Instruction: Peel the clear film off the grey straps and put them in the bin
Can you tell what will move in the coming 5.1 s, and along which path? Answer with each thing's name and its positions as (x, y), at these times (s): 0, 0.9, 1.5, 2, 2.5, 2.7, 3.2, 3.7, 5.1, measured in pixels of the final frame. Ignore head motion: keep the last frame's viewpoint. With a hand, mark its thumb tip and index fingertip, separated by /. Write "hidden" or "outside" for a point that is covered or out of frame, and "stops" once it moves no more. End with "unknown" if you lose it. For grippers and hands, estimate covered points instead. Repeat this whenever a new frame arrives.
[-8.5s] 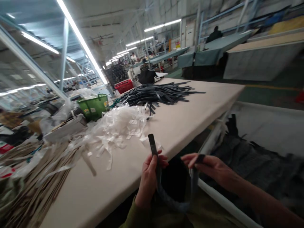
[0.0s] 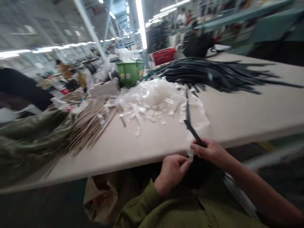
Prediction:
grey strap: (209, 154) (248, 169) (270, 180) (253, 168) (270, 206) (258, 203) (254, 167) (246, 157) (245, 164)
clear film sleeve: (202, 124) (221, 124) (222, 124) (229, 124) (232, 120) (229, 119) (227, 127) (219, 128) (234, 127)
left hand: (193, 161)/(195, 163) (214, 159)/(210, 163) (237, 162)/(233, 164) (243, 173)/(239, 175) (238, 156)/(230, 158) (239, 157)/(233, 157) (239, 173)/(238, 160) (147, 148)/(142, 130) (238, 173)/(233, 176)
right hand: (190, 146)/(193, 151) (228, 153)/(220, 161) (249, 163)/(230, 169) (233, 159)/(235, 168) (260, 192)/(247, 216) (241, 192)/(236, 216) (238, 160)/(227, 163) (229, 155)/(223, 159) (227, 157)/(228, 164)

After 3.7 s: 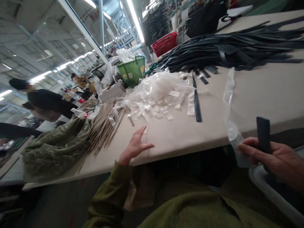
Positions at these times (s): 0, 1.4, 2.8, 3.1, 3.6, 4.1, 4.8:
grey strap: (266, 149) (267, 157) (266, 175) (284, 181) (294, 178) (292, 171) (281, 160)
clear film sleeve: (229, 117) (250, 114) (255, 110) (241, 111) (266, 115) (273, 120) (278, 123)
left hand: (154, 146)/(148, 128) (257, 167)/(251, 171) (255, 150)/(247, 154) (265, 157)/(257, 161) (284, 167)/(276, 174) (292, 168)/(282, 173) (289, 165)/(276, 167)
right hand: (241, 147)/(239, 151) (241, 149)/(244, 157) (256, 178)/(246, 188) (281, 181)/(268, 192) (291, 184)/(276, 195) (296, 185)/(270, 191) (283, 190)/(262, 199)

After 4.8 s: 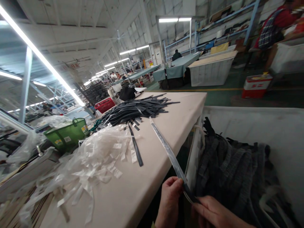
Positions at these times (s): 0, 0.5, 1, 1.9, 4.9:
grey strap: (181, 175) (179, 170) (175, 182) (187, 224) hidden
clear film sleeve: (169, 151) (171, 153) (167, 167) (180, 211) hidden
grey strap: (133, 141) (133, 141) (133, 141) (133, 141) (130, 146)
left hand: (181, 178)/(182, 181) (186, 185)/(186, 190) (180, 188)/(180, 193) (157, 147)/(160, 143) (136, 225)/(148, 217)
right hand: (189, 201)/(193, 218) (191, 202)/(195, 221) (195, 199)/(190, 207) (220, 207)/(213, 226) (138, 169)/(136, 174)

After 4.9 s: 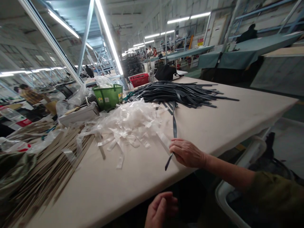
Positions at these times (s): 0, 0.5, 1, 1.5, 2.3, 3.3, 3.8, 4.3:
grey strap: (175, 127) (192, 144) (206, 152) (200, 153) (206, 159) (246, 209) outside outside
clear film sleeve: (162, 138) (177, 153) (187, 155) (184, 159) (182, 157) (186, 159) (182, 154) (195, 167)
left hand: (164, 196)/(172, 195) (186, 171)/(191, 175) (192, 175)/(199, 182) (197, 180)/(202, 187) (211, 198)/(210, 200) (203, 186)/(201, 187) (198, 178)/(193, 178) (232, 208)/(227, 211)
right hand: (175, 152)/(172, 156) (197, 192)/(189, 189) (242, 157)/(237, 156) (217, 189)/(210, 187) (192, 173)/(194, 177) (220, 221)/outside unknown

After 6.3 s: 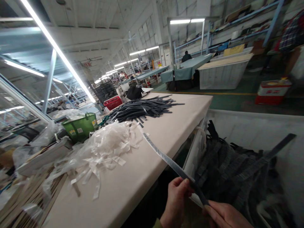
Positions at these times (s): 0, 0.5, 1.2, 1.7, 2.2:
grey strap: (188, 179) (185, 173) (186, 175) (185, 172) (174, 189)
clear film sleeve: (164, 157) (174, 159) (172, 155) (177, 161) (172, 186)
left hand: (190, 180)/(191, 183) (203, 191)/(201, 196) (186, 172)/(184, 177) (191, 182)/(196, 185) (160, 139)/(161, 139)

